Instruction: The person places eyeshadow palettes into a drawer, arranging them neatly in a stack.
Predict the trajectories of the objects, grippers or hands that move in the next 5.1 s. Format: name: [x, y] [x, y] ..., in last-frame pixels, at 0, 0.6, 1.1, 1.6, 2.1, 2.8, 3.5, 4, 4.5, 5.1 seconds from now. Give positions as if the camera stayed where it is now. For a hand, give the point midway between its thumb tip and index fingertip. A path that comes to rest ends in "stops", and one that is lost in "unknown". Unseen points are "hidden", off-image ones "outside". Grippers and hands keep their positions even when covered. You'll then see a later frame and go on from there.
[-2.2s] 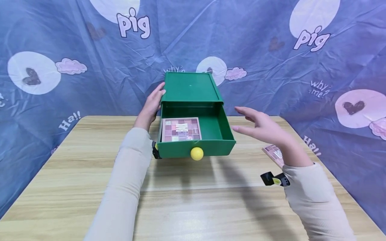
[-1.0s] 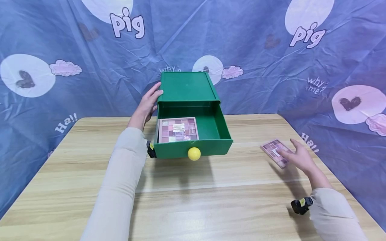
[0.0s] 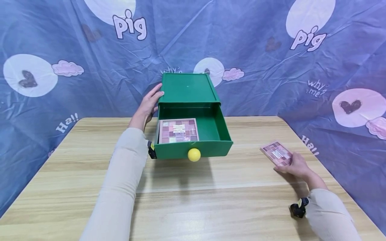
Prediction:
pink eyeshadow palette: [277, 155] [278, 156] [274, 155] [271, 144] [267, 128] [257, 108] [227, 103] [204, 109] [189, 119] [183, 126]
right hand: [289, 165] [290, 167] [287, 164] [287, 150] [284, 133] [276, 112] [246, 105] [223, 110] [207, 118] [200, 123]

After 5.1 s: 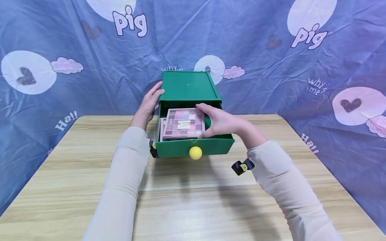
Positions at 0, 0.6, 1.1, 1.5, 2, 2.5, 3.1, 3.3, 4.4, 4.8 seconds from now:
green drawer with yellow knob: [194, 134] [194, 134] [194, 134] [194, 134] [194, 134] [194, 134] [194, 134] [194, 134] [192, 127] [193, 124]
right hand: [200, 121] [196, 125] [195, 126] [195, 123] [202, 120] [211, 141] [208, 164] [203, 164] [197, 154] [198, 149]

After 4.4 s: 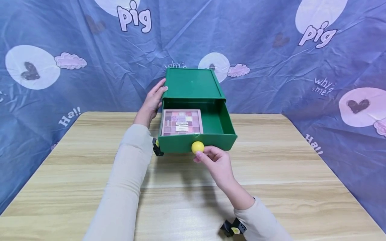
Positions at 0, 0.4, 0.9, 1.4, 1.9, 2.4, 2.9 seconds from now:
pink eyeshadow palette: [182, 125] [182, 119] [181, 112] [181, 104] hidden hidden hidden
green drawer with yellow knob: [197, 127] [197, 123] [196, 118] [196, 113] [195, 109] stops
right hand: [200, 154] [201, 148] [200, 138] [198, 126] [197, 118] [196, 114] [196, 114]

